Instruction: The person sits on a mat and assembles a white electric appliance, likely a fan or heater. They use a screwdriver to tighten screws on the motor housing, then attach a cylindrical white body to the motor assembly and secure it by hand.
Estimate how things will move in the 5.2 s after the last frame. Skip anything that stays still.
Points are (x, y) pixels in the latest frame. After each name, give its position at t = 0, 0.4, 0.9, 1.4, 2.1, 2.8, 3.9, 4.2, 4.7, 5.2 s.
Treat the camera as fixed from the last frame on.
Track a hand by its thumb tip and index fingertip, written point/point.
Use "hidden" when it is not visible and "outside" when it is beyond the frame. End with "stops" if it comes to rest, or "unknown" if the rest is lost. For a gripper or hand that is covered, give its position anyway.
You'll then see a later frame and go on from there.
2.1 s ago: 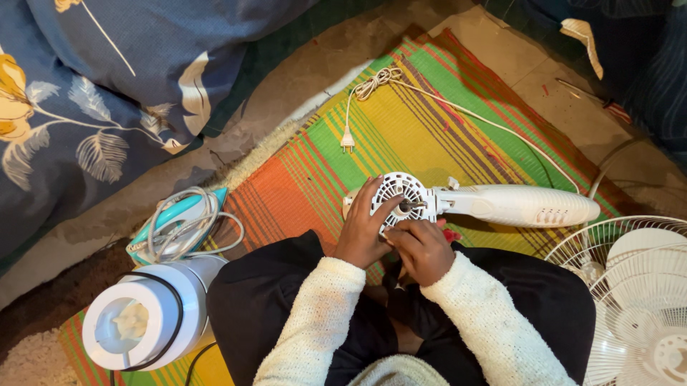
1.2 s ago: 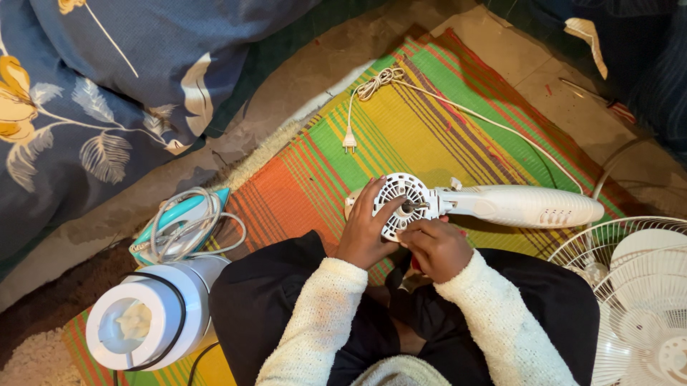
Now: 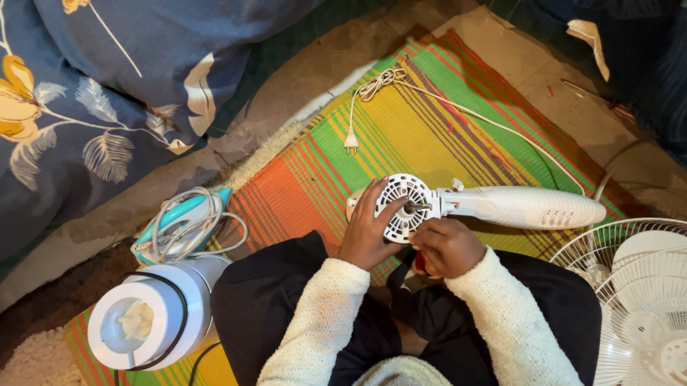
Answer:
red patterned cloth: (421, 266) (410, 272) (413, 272) (424, 267) (424, 261) (420, 259) (424, 259) (431, 256) (431, 264) (417, 278)
right hand: (420, 247)/(413, 240) (404, 246)/(397, 238) (401, 249)/(396, 238) (416, 246)/(412, 238) (421, 241)/(416, 234) (422, 239)/(417, 230) (427, 233)/(429, 228) (438, 226)/(436, 217) (434, 229)/(433, 219) (415, 244)/(421, 236)

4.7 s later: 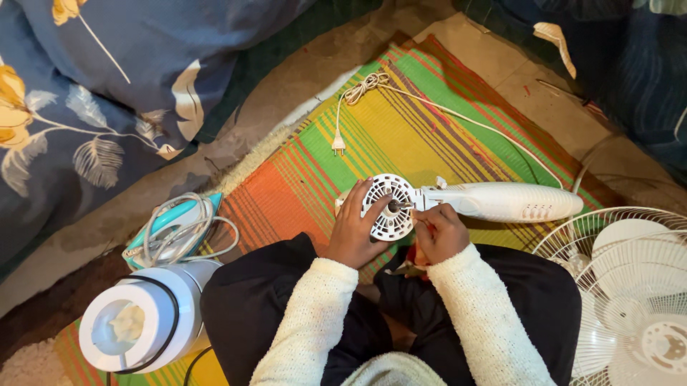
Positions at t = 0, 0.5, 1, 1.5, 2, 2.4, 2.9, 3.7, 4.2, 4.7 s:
red patterned cloth: (416, 258) (403, 272) (399, 268) (417, 252) (408, 260) (415, 252) (418, 247) (448, 243) (435, 241) (435, 244)
left hand: (393, 238)/(391, 197) (392, 239)/(388, 197) (391, 237)/(386, 193) (391, 238)/(385, 194) (390, 239)/(386, 193) (391, 238)/(387, 193) (391, 237)/(389, 193) (393, 238)/(386, 194) (390, 237)/(386, 194) (369, 251)/(356, 228)
right hand: (418, 224)/(418, 214) (400, 239)/(406, 230) (396, 238)/(392, 230) (426, 211)/(426, 204) (412, 231)/(411, 219) (420, 213)/(421, 206) (420, 215)/(421, 201) (400, 245)/(396, 230) (387, 248)/(381, 236) (381, 245)/(378, 232)

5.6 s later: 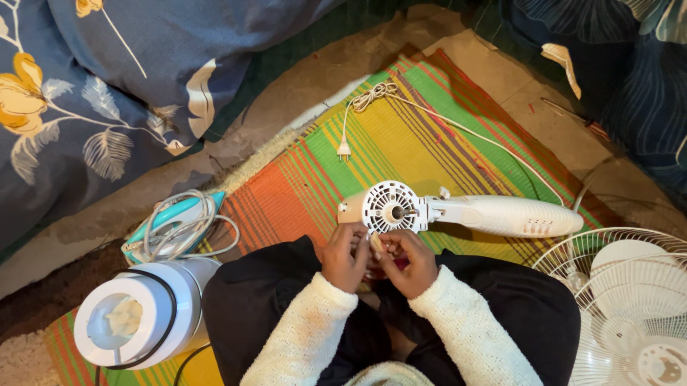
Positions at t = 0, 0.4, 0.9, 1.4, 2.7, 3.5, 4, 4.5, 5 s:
red patterned cloth: (386, 255) (383, 252) (376, 264) (367, 269) (364, 270) (370, 268) (380, 258) (380, 255) (408, 262)
left hand: (365, 237)/(363, 229) (376, 244)/(364, 235) (370, 231)/(364, 224) (368, 224)/(359, 213) (368, 213)/(355, 197) (371, 211)/(362, 199) (368, 222)/(361, 208) (371, 231)/(367, 216) (374, 217)/(355, 196)
right hand: (382, 252)/(383, 237) (383, 247)/(382, 236) (383, 245)/(385, 239) (382, 252)/(384, 249) (383, 256)/(386, 252) (386, 250)/(390, 248) (372, 264)/(380, 244) (376, 258)/(379, 237) (420, 242)/(417, 233)

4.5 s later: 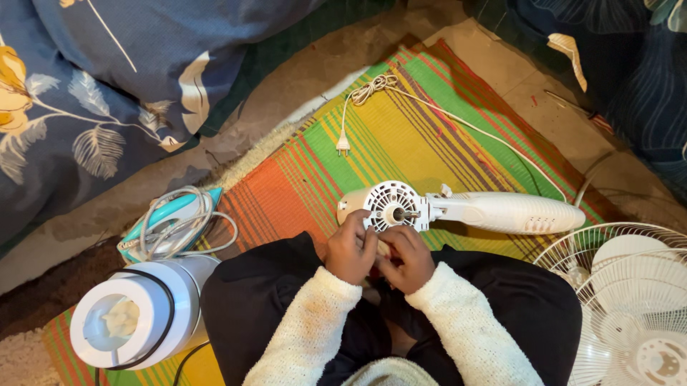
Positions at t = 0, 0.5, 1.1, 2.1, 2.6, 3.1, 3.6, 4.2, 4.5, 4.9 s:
white fan body with motor housing: (465, 208) (466, 208) (473, 208) (470, 215) (472, 214) (472, 214) (478, 213) (476, 214) (472, 213) (471, 215)
red patterned cloth: (382, 253) (411, 260) (432, 253) (454, 216) (461, 217) (458, 217) (467, 224) (475, 237) (477, 240) (480, 246)
left hand: (373, 228)/(368, 214) (376, 214)/(356, 193) (386, 225)/(363, 198) (385, 228)/(370, 211) (386, 228)/(371, 211) (387, 227)/(372, 208) stops
right hand: (378, 257)/(381, 235) (423, 239)/(419, 230) (432, 210)/(434, 201) (395, 219)/(394, 209) (406, 212)/(402, 204) (398, 213)/(396, 205) (411, 210)/(407, 203) (423, 216)/(421, 209) (425, 220)/(423, 214) (427, 230)/(425, 225)

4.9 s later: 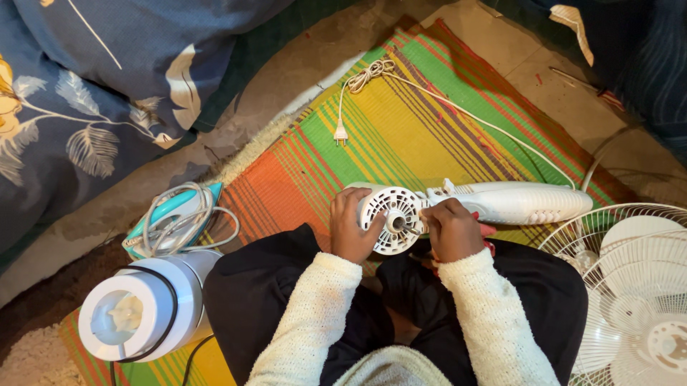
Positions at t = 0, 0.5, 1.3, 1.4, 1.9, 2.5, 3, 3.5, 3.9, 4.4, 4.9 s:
white fan body with motor housing: (472, 200) (470, 201) (469, 197) (469, 197) (467, 200) (473, 196) (471, 194) (465, 192) stops
red patterned cloth: (483, 233) (483, 236) (480, 220) (481, 223) (433, 254) (433, 236) (425, 236) (422, 230) (433, 243) (417, 230) (419, 235)
left hand: (384, 214)/(368, 192) (384, 214)/(369, 192) (383, 208)/(367, 188) (382, 208)/(367, 188) (382, 208)/(367, 189) (378, 206)/(363, 192) (403, 240)/(364, 189) (400, 232)/(360, 184) stops
right hand: (427, 218)/(426, 212) (429, 229)/(427, 224) (429, 211)/(427, 202) (429, 215)/(427, 207) (436, 239)/(430, 234) (436, 210)/(435, 198) (427, 195)/(428, 186) (428, 204)/(424, 196) (435, 215)/(431, 208) (432, 193)/(429, 181) (428, 207)/(428, 195)

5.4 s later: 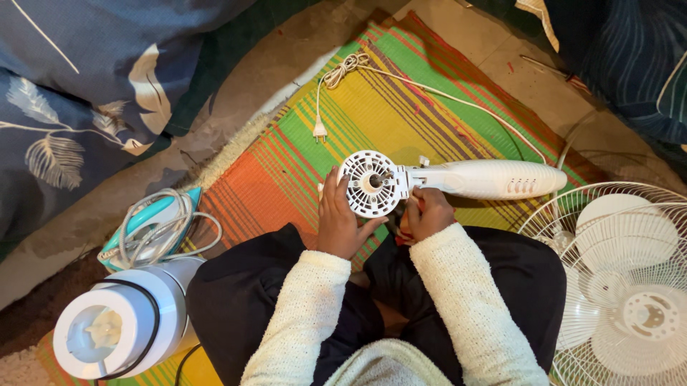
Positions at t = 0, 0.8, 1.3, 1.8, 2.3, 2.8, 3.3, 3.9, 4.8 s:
red patterned cloth: (401, 227) (414, 220) (422, 213) (418, 216) (412, 227) (403, 216) (419, 229) (416, 212) (456, 203)
left hand: (386, 221)/(344, 177) (385, 218)/(346, 177) (385, 218)/(348, 177) (385, 218)/(347, 176) (385, 218)/(349, 176) (385, 215)/(345, 173) (377, 215)/(340, 167) (371, 209)/(333, 161) (382, 211)/(331, 174)
right hand: (409, 199)/(417, 190) (419, 190)/(419, 182) (431, 186)/(434, 180) (429, 187)/(429, 180) (411, 196)/(410, 188) (410, 184)/(411, 176) (431, 193)/(430, 187) (422, 180)/(425, 168) (407, 189)/(404, 181)

